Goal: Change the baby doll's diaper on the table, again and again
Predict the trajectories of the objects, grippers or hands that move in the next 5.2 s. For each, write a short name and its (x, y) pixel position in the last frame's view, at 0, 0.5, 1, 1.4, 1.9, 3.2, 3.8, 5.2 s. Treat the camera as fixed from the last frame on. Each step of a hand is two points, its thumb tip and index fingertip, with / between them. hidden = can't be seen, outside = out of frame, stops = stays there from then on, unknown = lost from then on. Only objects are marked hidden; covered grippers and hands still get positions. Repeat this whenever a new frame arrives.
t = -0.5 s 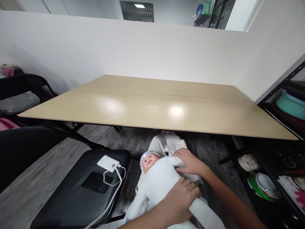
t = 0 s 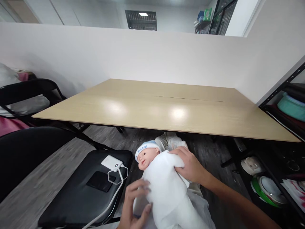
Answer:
baby doll in white outfit: (168, 191) (187, 157) (184, 131) (180, 117) (180, 106) (180, 98) stops
white diaper with orange print: (177, 145) (177, 145) (177, 145) (177, 145) (177, 145) (177, 145) (179, 162) (181, 144)
left hand: (147, 201)/(147, 191) (165, 147)/(165, 134) (168, 122)/(167, 121) (166, 111)/(159, 110) (165, 101)/(162, 99) unknown
right hand: (179, 165)/(169, 155) (205, 137)/(201, 129) (201, 124)/(203, 122) (194, 114)/(197, 114) (194, 104)/(194, 102) (193, 146)/(191, 145) (182, 154)/(183, 159) (177, 134)/(176, 123)

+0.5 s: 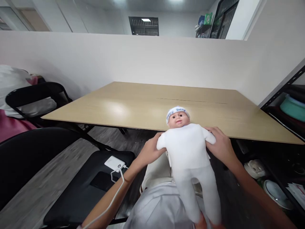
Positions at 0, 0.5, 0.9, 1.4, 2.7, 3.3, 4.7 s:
baby doll in white outfit: (189, 158) (186, 132) (181, 118) (181, 107) (181, 100) stops
white diaper with orange print: (181, 150) (181, 150) (181, 150) (181, 150) (181, 150) (181, 164) (183, 145)
left hand: (167, 148)/(167, 136) (170, 124)/(169, 122) (167, 113)/(161, 112) (167, 103)/(164, 101) unknown
right hand: (206, 138)/(202, 131) (203, 126)/(205, 123) (196, 115)/(199, 115) (195, 106)/(195, 104) (194, 147)/(192, 147) (184, 155)/(185, 160) (178, 135)/(177, 124)

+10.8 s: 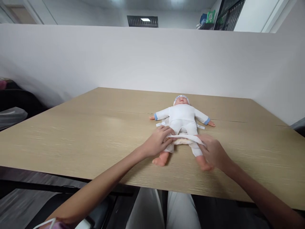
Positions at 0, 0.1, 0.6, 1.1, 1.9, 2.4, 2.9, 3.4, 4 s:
white diaper with orange print: (183, 138) (184, 134) (182, 124) (183, 129) (183, 130) (180, 132) stops
left hand: (175, 139)/(175, 139) (177, 131)/(178, 130) (180, 112)/(179, 116) (174, 115)/(173, 118) (177, 119)/(181, 121) (197, 127)/(195, 121) (198, 129)/(195, 121) (199, 129)/(195, 120) (197, 129)/(196, 114)
right hand: (198, 141)/(192, 140) (197, 133)/(193, 134) (190, 113)/(188, 116) (196, 121)/(198, 119) (204, 131)/(206, 132) (200, 133)/(207, 135) (199, 135)/(206, 137) (204, 125)/(209, 131) (193, 126)/(191, 122)

